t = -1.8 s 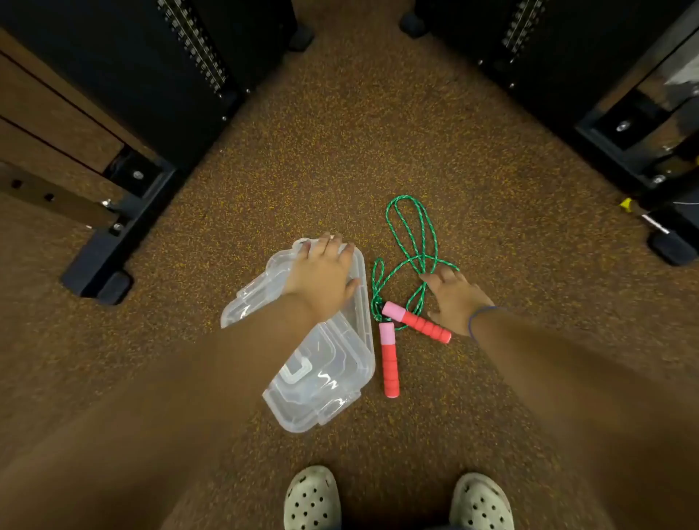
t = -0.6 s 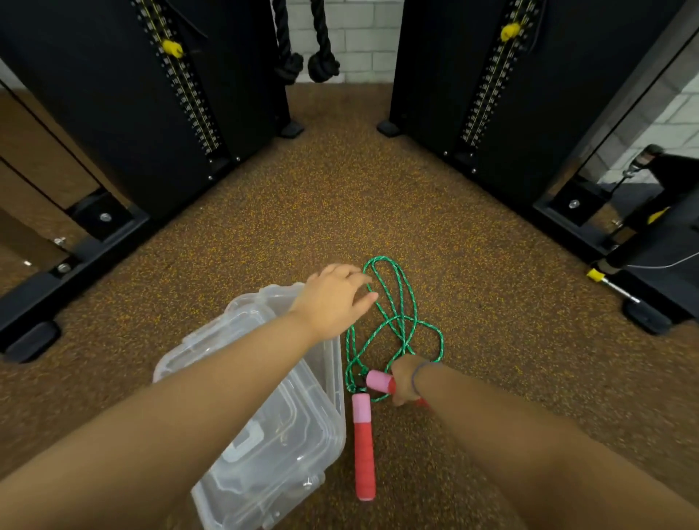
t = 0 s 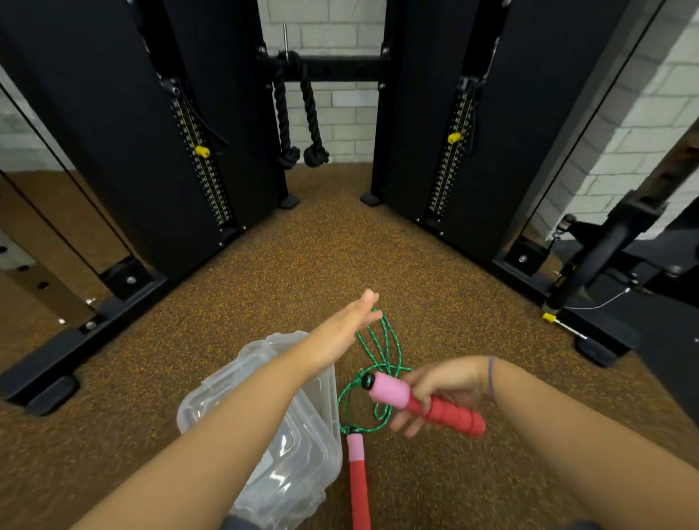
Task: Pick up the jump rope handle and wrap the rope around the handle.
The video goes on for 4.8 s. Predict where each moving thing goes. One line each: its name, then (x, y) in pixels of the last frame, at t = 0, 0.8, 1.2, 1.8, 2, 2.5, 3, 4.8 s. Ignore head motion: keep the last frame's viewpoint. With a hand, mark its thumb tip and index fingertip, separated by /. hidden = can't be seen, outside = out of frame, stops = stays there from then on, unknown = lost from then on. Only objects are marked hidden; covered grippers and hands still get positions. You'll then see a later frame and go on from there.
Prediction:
green jump rope with red and pink handles: (394, 392) (459, 425) (490, 381) (698, 428) (546, 400) (484, 470) (539, 363) (372, 387)
left hand: (367, 293)/(380, 293) (360, 324)/(426, 370) (380, 345)/(427, 371) (410, 395)/(556, 457) (424, 418)/(504, 516) (389, 427)/(451, 447) (393, 402)/(411, 437) (379, 402)/(414, 428)
right hand: (425, 412)/(385, 409) (418, 407)/(355, 343) (508, 316)/(373, 281) (629, 345)/(455, 155) (480, 362)/(423, 213) (450, 442)/(369, 288) (504, 296)/(507, 242) (337, 464)/(226, 302)

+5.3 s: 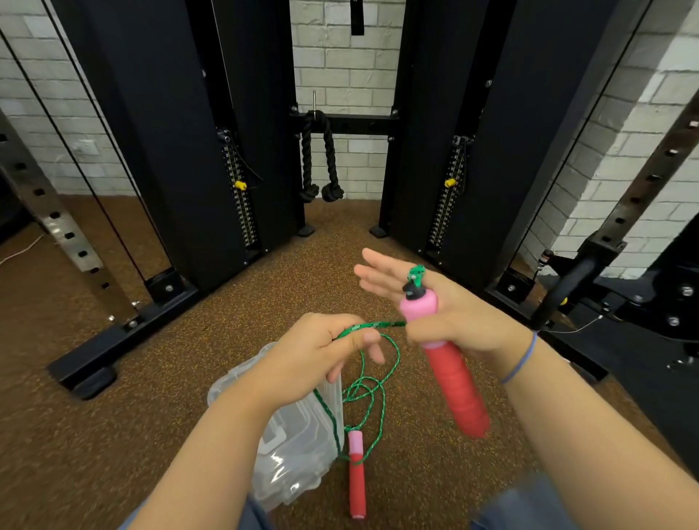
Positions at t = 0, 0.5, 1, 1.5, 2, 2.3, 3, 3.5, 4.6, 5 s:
green jump rope with red and pink handles: (421, 309) (395, 405) (394, 398) (439, 333) (429, 317) (445, 332) (403, 391) (423, 389) (514, 326) (430, 360)
left hand: (383, 328)/(387, 357) (373, 329)/(356, 357) (349, 295)/(348, 340) (368, 340)/(381, 359) (366, 343)/(382, 358) (377, 366)/(389, 385) (373, 348)/(376, 361) (370, 320)/(385, 334) (360, 362)/(376, 382) (384, 334)/(382, 360)
right hand: (400, 347)/(358, 264) (397, 443)/(326, 410) (370, 387)/(302, 345) (421, 313)/(371, 258) (429, 302)/(400, 251) (434, 320)/(418, 294) (402, 416)/(360, 394) (406, 394)/(342, 378) (515, 317)/(472, 262) (419, 382)/(389, 346)

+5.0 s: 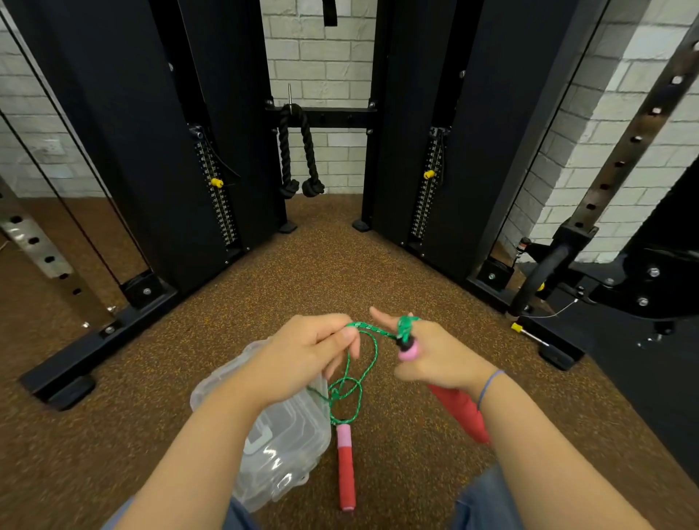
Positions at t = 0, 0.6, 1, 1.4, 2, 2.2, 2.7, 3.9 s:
green jump rope with red and pink handles: (408, 351) (378, 406) (412, 363) (427, 341) (479, 309) (468, 312) (374, 388) (425, 340)
left hand: (360, 328)/(359, 354) (368, 318)/(363, 324) (375, 350)/(384, 369) (386, 348)/(383, 379) (348, 338)/(346, 369) (353, 342)/(349, 373) (357, 335)/(347, 351) (374, 354)/(376, 377)
right hand: (399, 373)/(369, 339) (377, 439)/(344, 448) (413, 355)/(332, 292) (418, 335)/(365, 265) (471, 288)/(442, 247) (447, 293)/(434, 257) (368, 415)/(366, 396) (400, 320)/(344, 263)

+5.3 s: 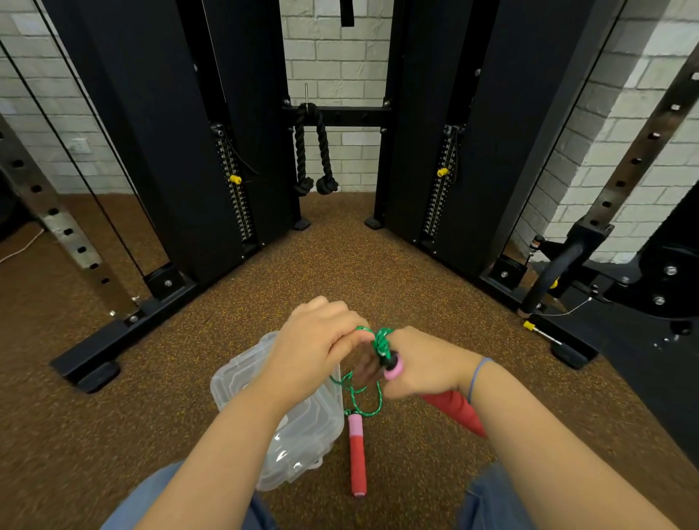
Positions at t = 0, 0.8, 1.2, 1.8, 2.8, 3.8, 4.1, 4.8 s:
green jump rope with red and pink handles: (392, 367) (430, 368) (432, 342) (477, 306) (396, 372) (422, 349) (430, 326) (474, 305)
left hand: (373, 328)/(367, 338) (353, 319)/(354, 347) (368, 324)/(376, 347) (371, 348)/(393, 355) (385, 343)/(369, 355) (375, 329)/(400, 335) (385, 339)/(388, 366) (381, 342)/(364, 376)
right hand: (386, 393)/(377, 393) (404, 355)/(331, 305) (402, 313)/(339, 266) (486, 286)/(439, 231) (390, 404)/(363, 394) (401, 327)/(338, 274) (419, 300)/(358, 252) (471, 283)/(416, 238)

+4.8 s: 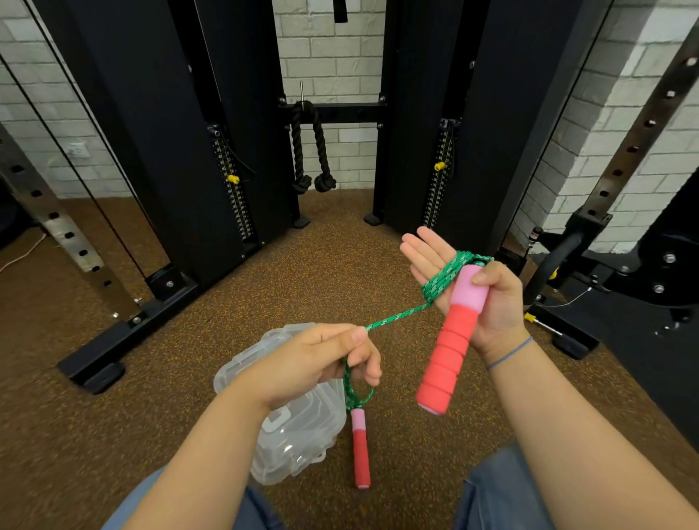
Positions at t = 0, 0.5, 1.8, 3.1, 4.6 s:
green jump rope with red and pink handles: (467, 295) (402, 346) (428, 314) (426, 379) (450, 309)
left hand: (376, 334)/(359, 367) (370, 325)/(354, 365) (378, 356)/(400, 334) (367, 332)/(380, 348) (373, 354)/(391, 362)
right hand: (464, 274)/(411, 231) (390, 370)/(378, 365) (421, 296)/(368, 238) (411, 385)/(370, 374) (451, 289)/(407, 240)

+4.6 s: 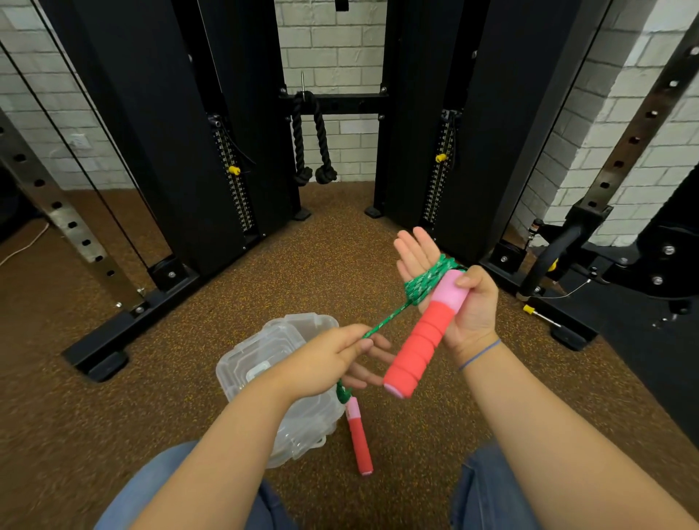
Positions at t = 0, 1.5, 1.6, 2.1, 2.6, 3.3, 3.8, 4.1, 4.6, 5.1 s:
green jump rope with red and pink handles: (448, 295) (409, 379) (408, 378) (435, 322) (443, 314) (408, 328) (448, 299) (460, 302) (426, 359) (427, 393)
left hand: (372, 339)/(390, 348) (373, 331)/(340, 336) (368, 316)/(343, 334) (371, 312)/(373, 337) (375, 332)/(390, 335) (372, 326)/(381, 345) (378, 346)/(377, 362) (380, 347)/(378, 367) (380, 338)/(367, 367) (381, 324)/(372, 335)
right hand: (449, 276)/(406, 229) (395, 379)/(357, 389) (394, 366)/(354, 375) (410, 294)/(348, 257) (422, 291)/(359, 252) (399, 314)/(337, 264) (448, 287)/(399, 238) (451, 289)/(421, 246) (402, 357)/(366, 344) (405, 403)/(359, 415)

